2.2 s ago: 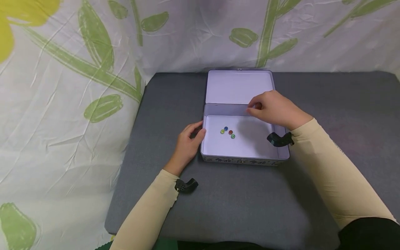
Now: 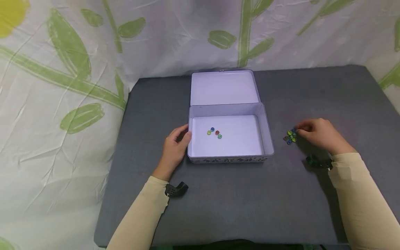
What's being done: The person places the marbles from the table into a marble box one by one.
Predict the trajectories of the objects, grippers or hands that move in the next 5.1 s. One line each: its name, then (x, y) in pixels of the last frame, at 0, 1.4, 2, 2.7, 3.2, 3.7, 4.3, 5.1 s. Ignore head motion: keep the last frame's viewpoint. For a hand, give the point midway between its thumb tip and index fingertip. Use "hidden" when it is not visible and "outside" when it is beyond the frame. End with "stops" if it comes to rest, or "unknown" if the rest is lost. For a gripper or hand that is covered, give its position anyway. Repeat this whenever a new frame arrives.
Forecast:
blue glass marble: (295, 130) (277, 112) (251, 107) (221, 111) (215, 118) (215, 124) (215, 128) (215, 129)
right hand: (292, 130) (272, 113) (247, 109) (217, 114) (212, 121) (212, 125) stops

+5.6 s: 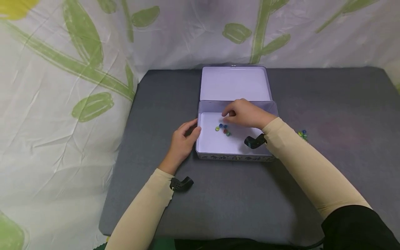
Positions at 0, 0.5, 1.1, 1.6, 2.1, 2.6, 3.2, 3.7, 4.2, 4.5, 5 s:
blue glass marble: (304, 131) (304, 131) (304, 131) (304, 131) (304, 131) (304, 131) (305, 131) (303, 132) (304, 120) (295, 112) (271, 105)

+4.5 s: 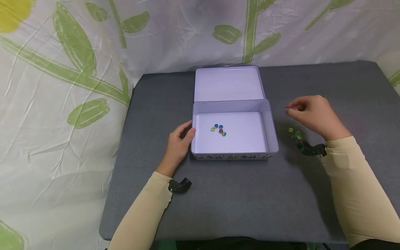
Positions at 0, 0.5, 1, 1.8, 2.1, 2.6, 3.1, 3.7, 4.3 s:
blue glass marble: (286, 109) (262, 103) (239, 104) (218, 116) (215, 119) (215, 126) (215, 129) stops
right hand: (282, 111) (260, 105) (238, 105) (216, 116) (214, 122) (214, 127) stops

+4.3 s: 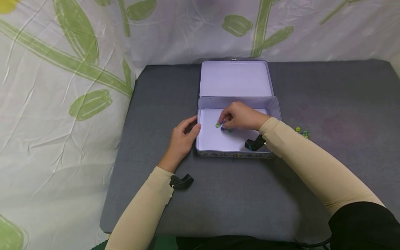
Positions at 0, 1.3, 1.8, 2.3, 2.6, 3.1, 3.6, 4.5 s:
right hand: (219, 125) (219, 114) (229, 108) (249, 110) (262, 112) (283, 114) (292, 123) (293, 127)

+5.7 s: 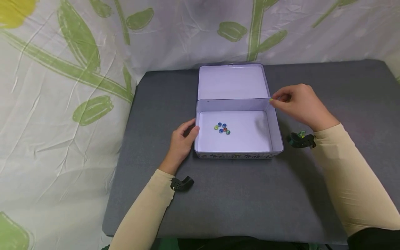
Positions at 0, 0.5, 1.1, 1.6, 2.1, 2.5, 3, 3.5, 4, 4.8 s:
yellow-green glass marble: (271, 100) (248, 99) (226, 105) (220, 113) (219, 123) (219, 125) (219, 128) (223, 132) stops
right hand: (267, 103) (245, 101) (223, 107) (217, 115) (217, 124) (217, 126) (218, 126) (217, 125) (218, 121) (225, 113)

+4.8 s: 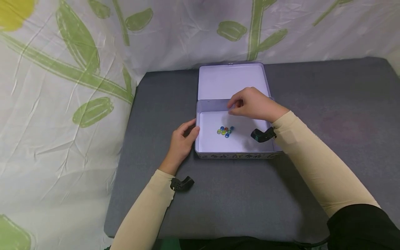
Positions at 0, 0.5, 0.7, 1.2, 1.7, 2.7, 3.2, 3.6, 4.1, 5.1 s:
dark red glass marble: hidden hidden hidden hidden hidden (296, 133) (294, 129) (292, 117) (280, 103) (236, 104)
right hand: (226, 113) (243, 109) (253, 108) (277, 108) (289, 120) (292, 134) (289, 129) (286, 120) (276, 106) (232, 106)

